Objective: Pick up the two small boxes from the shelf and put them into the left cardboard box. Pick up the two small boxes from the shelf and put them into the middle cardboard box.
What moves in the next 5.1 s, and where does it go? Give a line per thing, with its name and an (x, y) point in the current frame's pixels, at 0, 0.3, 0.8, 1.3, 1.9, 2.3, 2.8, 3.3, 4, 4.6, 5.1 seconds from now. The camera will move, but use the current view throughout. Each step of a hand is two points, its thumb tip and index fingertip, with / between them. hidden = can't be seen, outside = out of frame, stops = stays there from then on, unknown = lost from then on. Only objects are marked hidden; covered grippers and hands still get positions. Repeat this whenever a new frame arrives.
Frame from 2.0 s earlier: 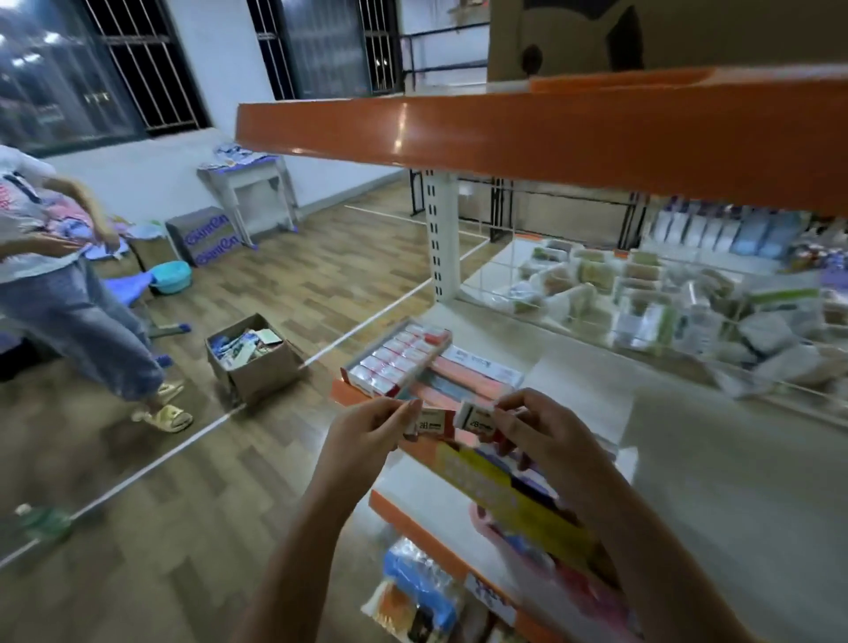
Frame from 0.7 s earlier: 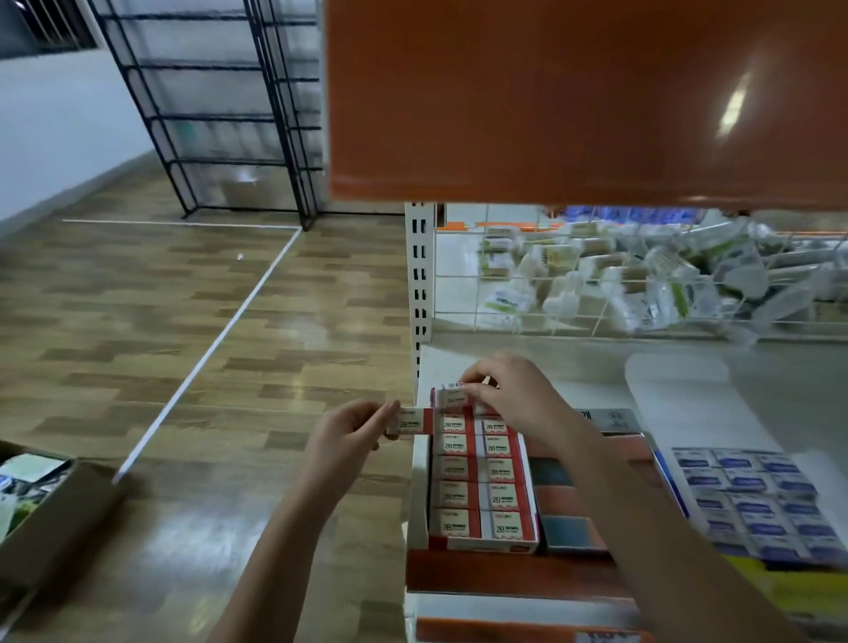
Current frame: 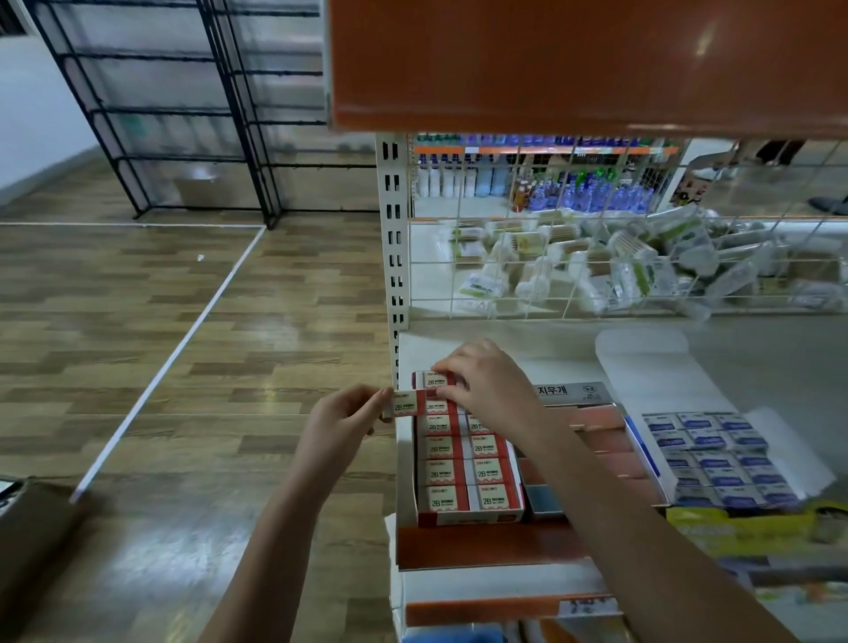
red and white eraser box: (405, 403) (431, 398) (437, 400) (440, 399) hidden hidden hidden hidden hidden hidden hidden
left hand: (387, 390)/(398, 402) (422, 385)/(421, 385) (427, 382)/(421, 378) (437, 405)/(429, 389) (636, 372)/(629, 347) outside outside outside outside outside outside
right hand: (432, 382)/(430, 358) (444, 378)/(437, 357) (461, 384)/(457, 366) (465, 386)/(457, 370) (653, 370)/(646, 345) outside outside outside outside outside outside

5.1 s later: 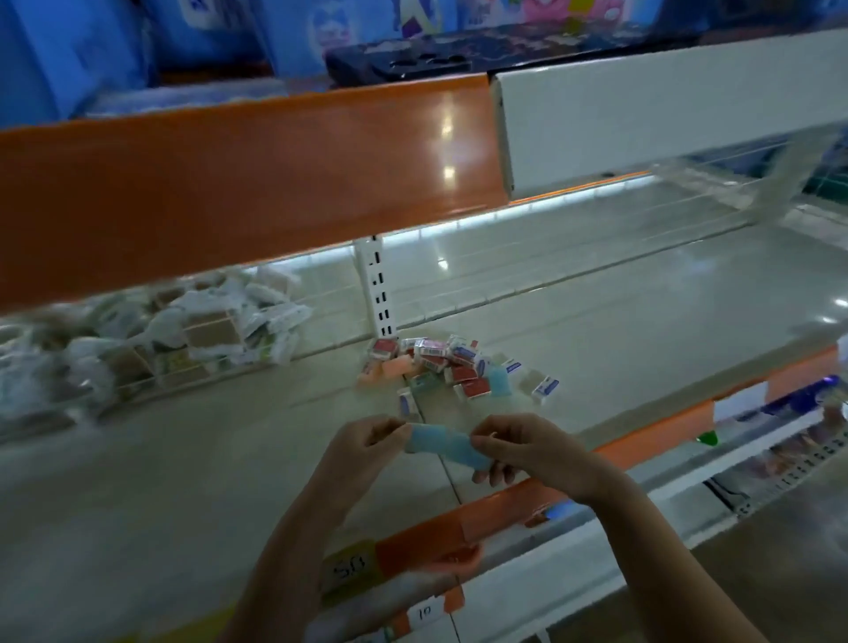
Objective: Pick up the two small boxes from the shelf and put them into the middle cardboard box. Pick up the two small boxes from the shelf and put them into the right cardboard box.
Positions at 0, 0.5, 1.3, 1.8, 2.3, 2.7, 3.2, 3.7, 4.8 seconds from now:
light blue eraser: (425, 439) (288, 504) outside outside outside outside outside outside hidden
light blue eraser: (465, 451) (336, 486) outside outside outside outside outside outside hidden
left hand: (409, 422)/(418, 431) (255, 504)/(272, 508) outside outside outside outside outside outside outside
right hand: (471, 440)/(461, 449) (343, 483)/(332, 482) outside outside outside outside outside outside outside

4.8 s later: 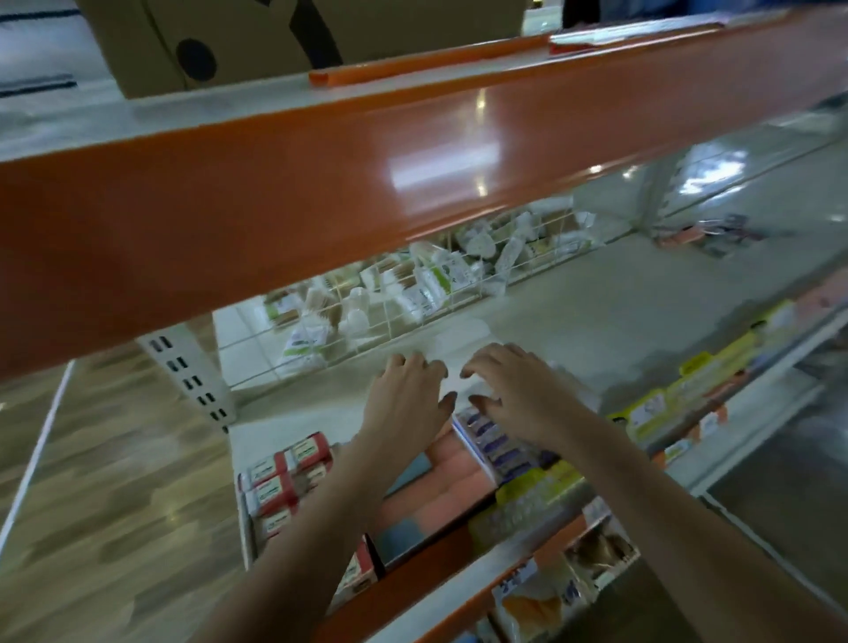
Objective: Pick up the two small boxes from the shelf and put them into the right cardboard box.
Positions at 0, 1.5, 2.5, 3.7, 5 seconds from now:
blue and white eraser box: hidden hidden hidden (788, 271) (497, 445)
blue and white eraser box: hidden (828, 218) (829, 223) (822, 237) (522, 410)
left hand: (457, 384)/(446, 361) (795, 230)/(777, 221) (732, 225)/(730, 215) (787, 282)/(784, 265) (498, 465)/(490, 436)
right hand: (467, 391)/(455, 365) outside (823, 223)/(808, 221) (812, 251)/(818, 234) (513, 413)/(500, 406)

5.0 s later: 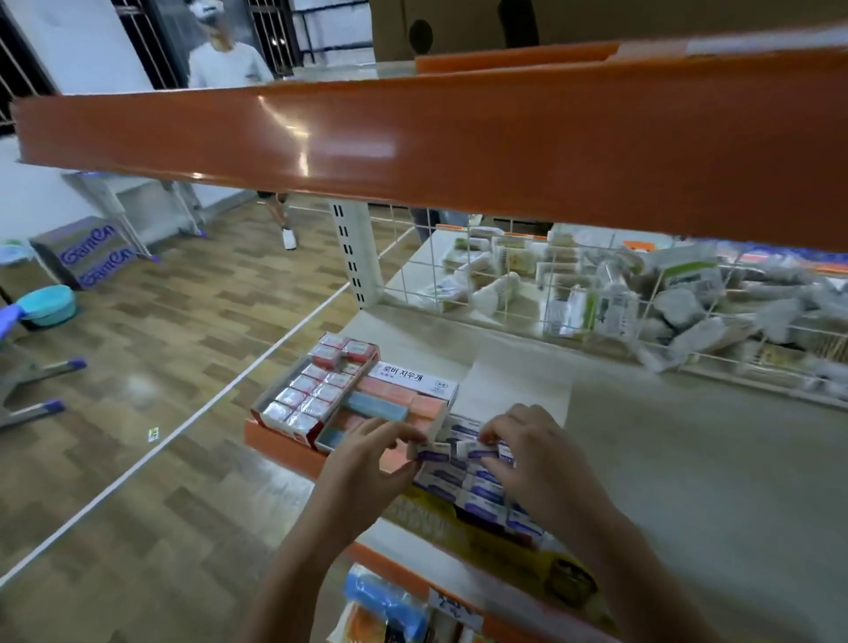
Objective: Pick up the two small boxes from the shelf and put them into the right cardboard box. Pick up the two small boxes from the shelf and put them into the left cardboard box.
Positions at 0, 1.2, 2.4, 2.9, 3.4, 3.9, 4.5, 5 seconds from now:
blue and white eraser box: (432, 452) (491, 471) hidden hidden hidden hidden hidden hidden
blue and white eraser box: (480, 452) (527, 489) hidden hidden hidden hidden hidden hidden
blue and white eraser box: outside outside outside outside outside outside outside (601, 631)
red and white eraser box: outside outside outside outside outside outside outside (704, 637)
left hand: (420, 466)/(429, 439) (491, 469)/(505, 445) outside outside outside outside outside outside/(605, 602)
right hand: (471, 447)/(471, 433) (562, 468)/(568, 443) outside outside outside outside outside (717, 625)/outside

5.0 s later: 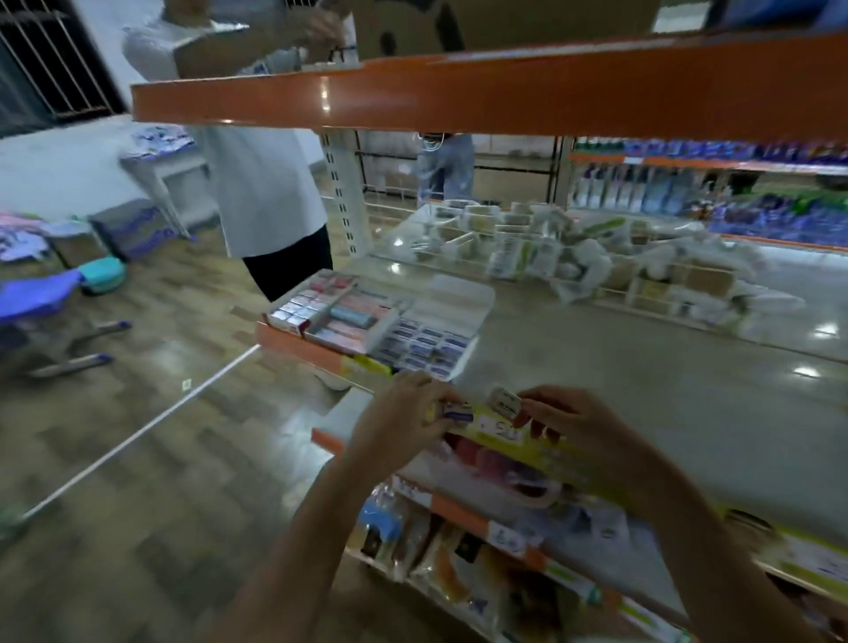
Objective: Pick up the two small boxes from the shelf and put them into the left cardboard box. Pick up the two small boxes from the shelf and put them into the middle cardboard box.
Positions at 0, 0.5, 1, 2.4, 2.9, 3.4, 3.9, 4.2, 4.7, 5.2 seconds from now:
blue and white eraser box: (456, 412) (436, 352) hidden hidden hidden hidden hidden hidden hidden hidden
red and white eraser box: (507, 406) (477, 334) (472, 319) (335, 283) stops
left hand: (454, 418)/(459, 395) (436, 353)/(444, 340) (443, 358)/(454, 343) (303, 318)/(311, 318) (302, 318)/(312, 317) (397, 280)/(411, 274) (712, 444)/(726, 423) outside outside outside
right hand: (521, 405)/(508, 409) (489, 336)/(472, 330) (484, 322)/(470, 316) (341, 274)/(348, 276) (331, 284)/(341, 277) (410, 281)/(416, 266) (741, 477)/(777, 462) outside outside outside

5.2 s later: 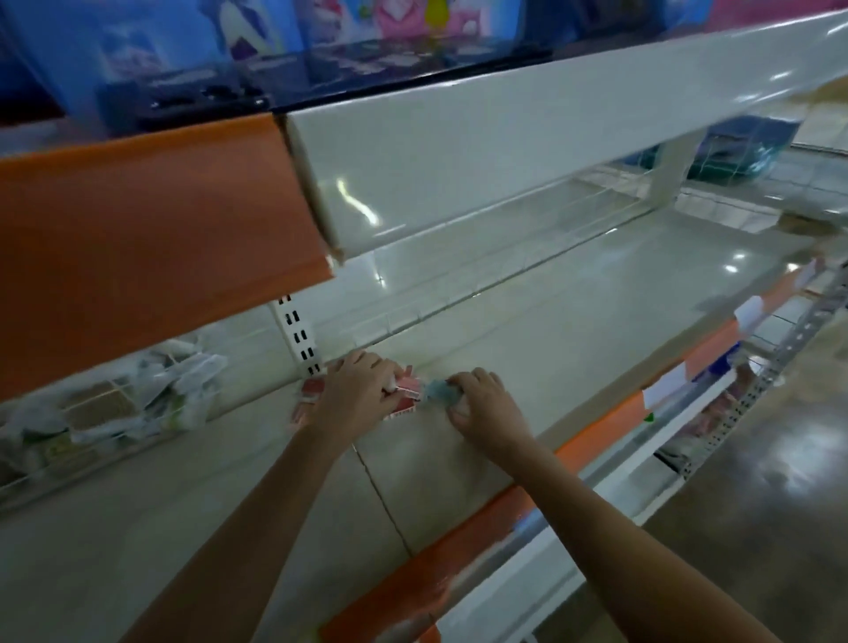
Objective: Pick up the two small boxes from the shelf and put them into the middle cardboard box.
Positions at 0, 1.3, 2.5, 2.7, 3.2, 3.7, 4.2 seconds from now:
red and white eraser box: (404, 387) outside hidden hidden outside outside outside
light blue eraser: (441, 392) outside outside outside outside outside hidden
left hand: (401, 386)/(399, 366) outside unknown
right hand: (448, 402)/(448, 373) outside outside outside outside outside outside

